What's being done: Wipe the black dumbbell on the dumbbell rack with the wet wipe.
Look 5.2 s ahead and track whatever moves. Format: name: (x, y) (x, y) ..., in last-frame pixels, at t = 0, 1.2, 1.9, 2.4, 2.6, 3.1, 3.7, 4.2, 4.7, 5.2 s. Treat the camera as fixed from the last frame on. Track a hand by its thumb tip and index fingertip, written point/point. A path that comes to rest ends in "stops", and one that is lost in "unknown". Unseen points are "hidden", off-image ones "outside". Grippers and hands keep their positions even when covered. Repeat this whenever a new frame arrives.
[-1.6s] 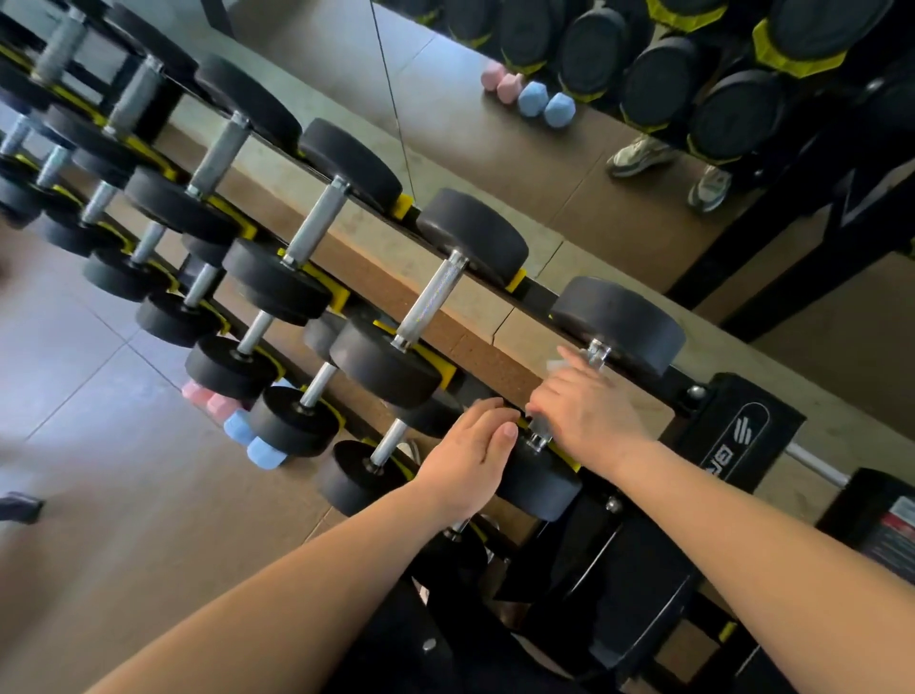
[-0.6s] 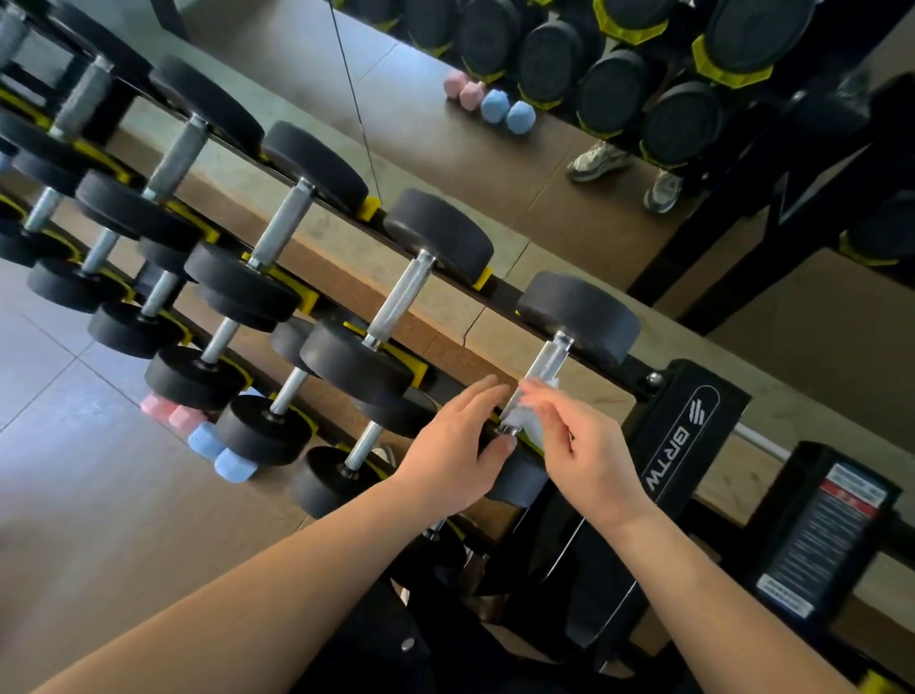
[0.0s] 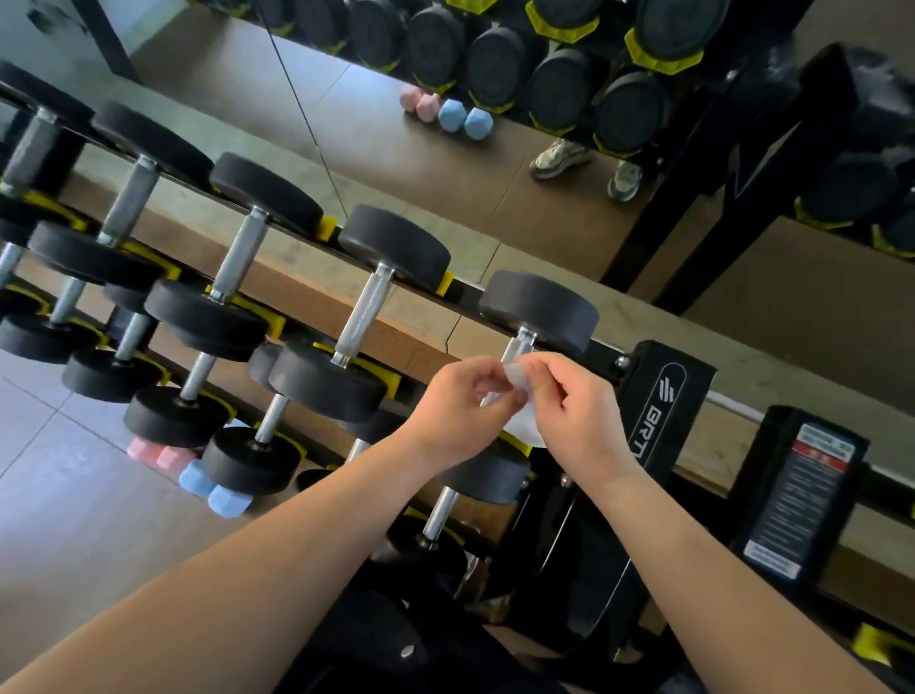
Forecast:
white wet wipe: (520, 405) (526, 362) (520, 376) (506, 379) (481, 411) (518, 340) (515, 334) (496, 392) (497, 435) (504, 439)
left hand: (525, 393)/(522, 385) (525, 352)/(505, 324) (514, 341)/(516, 337) (498, 390)/(498, 373) (464, 415)/(461, 414) (518, 374)/(526, 370) (515, 386)/(545, 360) (480, 406)/(492, 403) (484, 426)/(498, 436) (490, 422)/(502, 436)
right hand: (531, 366)/(517, 362) (554, 279)/(549, 290) (554, 279)/(550, 291) (554, 278)/(551, 292) (555, 278)/(552, 292) (555, 278)/(553, 294) (556, 277)/(552, 292) (556, 277)/(552, 293) (555, 278)/(552, 292) (550, 267)/(549, 288)

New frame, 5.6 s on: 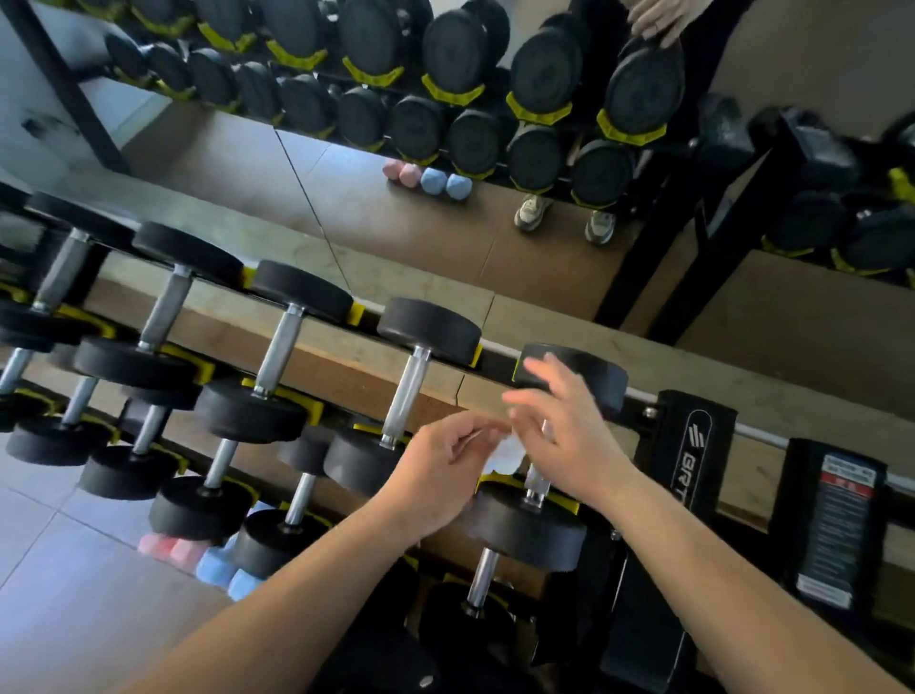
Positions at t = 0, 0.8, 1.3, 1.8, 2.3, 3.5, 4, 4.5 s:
white wet wipe: (503, 454) (362, 380) (373, 346) (408, 360) (351, 367) (367, 373) (380, 356) (419, 366)
left hand: (494, 429)/(515, 425) (344, 356)/(327, 362) (374, 355)/(383, 332) (413, 367)/(412, 343) (360, 370)/(369, 370) (374, 380)/(384, 372) (382, 359)/(396, 355) (404, 357)/(411, 346)
right hand: (516, 408)/(504, 392) (423, 360)/(421, 363) (406, 282)/(413, 314) (409, 286)/(419, 312) stops

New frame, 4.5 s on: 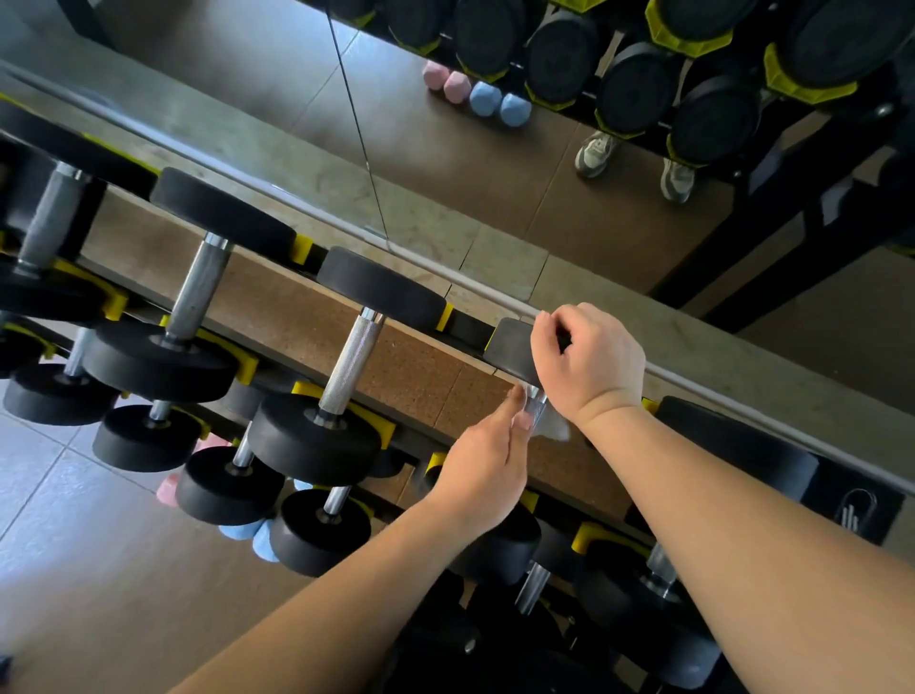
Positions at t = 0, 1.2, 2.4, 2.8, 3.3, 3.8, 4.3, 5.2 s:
white wet wipe: (545, 419) (502, 421) (511, 408) (531, 489) (490, 369) (489, 470) (504, 482) (538, 508)
left hand: (533, 412)/(526, 382) (526, 455)/(524, 431) (555, 441)/(532, 385) (488, 480)/(490, 487) (543, 435)/(519, 368) (509, 526)/(504, 470) (538, 482)/(514, 423) (540, 541)/(538, 529)
right hand: (546, 313)/(547, 342) (544, 311)/(545, 343) (551, 371)/(566, 312) stops

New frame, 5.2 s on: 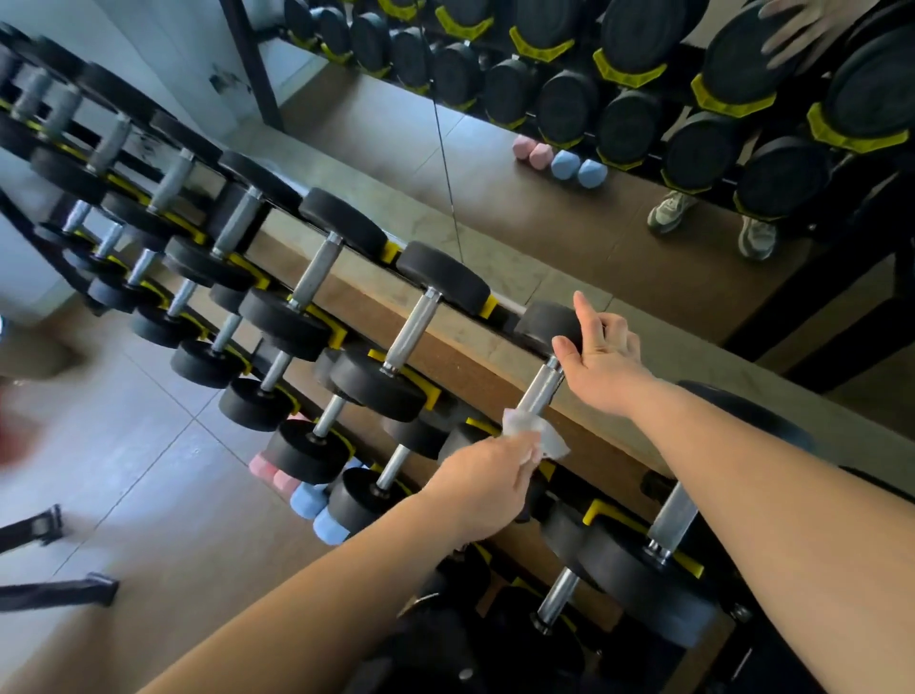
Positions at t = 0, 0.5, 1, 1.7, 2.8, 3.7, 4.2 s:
white wet wipe: (535, 432) (513, 459) (488, 419) (571, 379) (558, 383) (544, 391) (557, 380)
left hand: (532, 454)/(535, 453) (508, 415)/(527, 407) (490, 373)/(482, 381) (528, 352)/(565, 304) (518, 355)/(566, 303) stops
right hand: (559, 336)/(577, 293) (511, 436)/(502, 393) (503, 404)/(488, 414) (537, 389)/(558, 373) (519, 410)/(585, 367) (503, 422)/(517, 390) (524, 400)/(544, 368)

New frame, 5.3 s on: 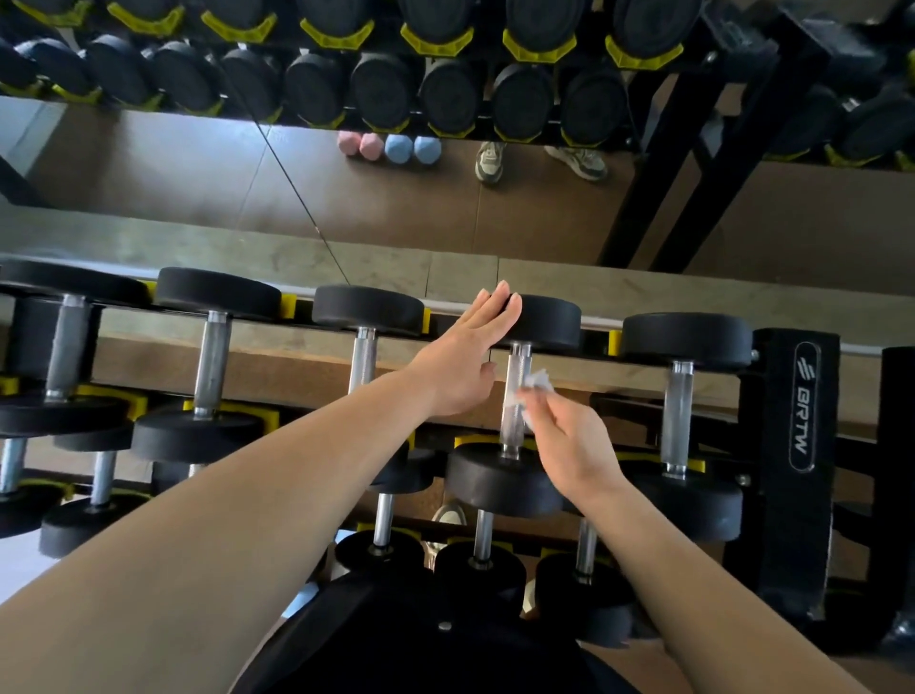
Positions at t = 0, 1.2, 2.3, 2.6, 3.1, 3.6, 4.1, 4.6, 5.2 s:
white wet wipe: (535, 391) (508, 438) (504, 390) (514, 393) (498, 435) (519, 468) (450, 399) (370, 394) (257, 373)
left hand: (484, 364)/(515, 295) (480, 455)/(469, 430) (487, 466)/(477, 441) (487, 466)/(479, 444) (489, 465)/(475, 439) (511, 464)/(495, 441) (430, 366)/(426, 392) (334, 384)/(328, 398) (230, 352)/(262, 365)
right hand: (533, 395)/(516, 399) (508, 443)/(495, 455) (494, 432)/(485, 422) (497, 408)/(482, 387) (490, 437)/(478, 453) (511, 410)/(478, 431) (440, 382)/(443, 382) (422, 362)/(404, 352) (333, 318)/(343, 281)

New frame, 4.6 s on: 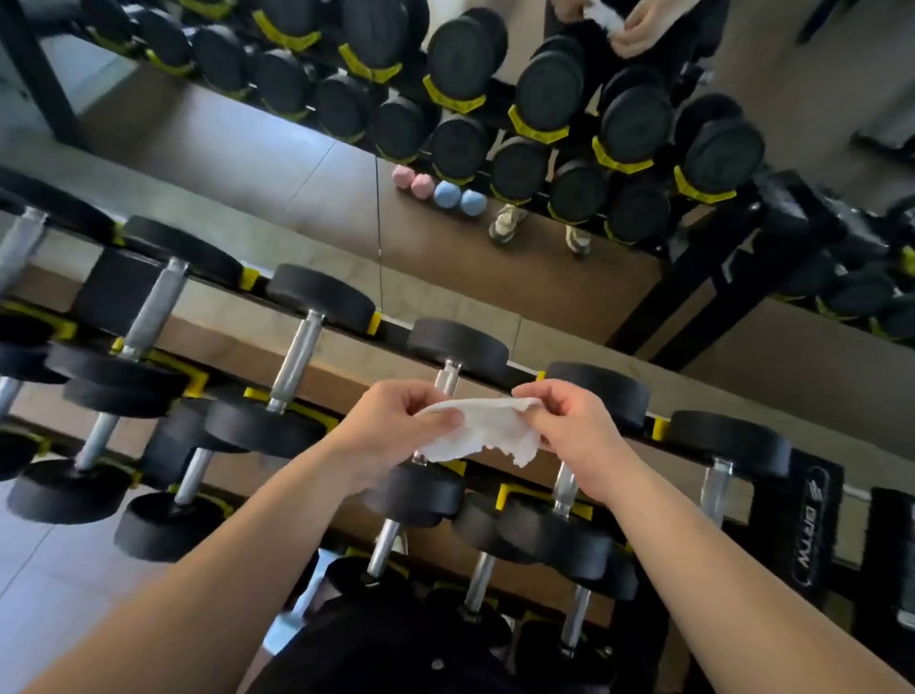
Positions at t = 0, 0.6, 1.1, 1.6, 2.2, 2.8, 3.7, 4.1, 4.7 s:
white wet wipe: (483, 429) (369, 383) (421, 374) (429, 380) (427, 375) (460, 413) (411, 409) (417, 374) (375, 395)
left hand: (464, 414)/(458, 426) (354, 358)/(372, 376) (418, 365)/(430, 378) (440, 394)/(437, 371) (452, 375)/(441, 362) (444, 399)/(428, 382) (416, 415)/(419, 443) (443, 362)/(441, 370) (407, 388)/(403, 384)
right hand: (525, 409)/(513, 397) (450, 350)/(458, 318) (451, 306)/(464, 327) (455, 310)/(465, 329) (455, 310)/(465, 329) (457, 312)/(468, 331) (457, 311)/(466, 330) stops

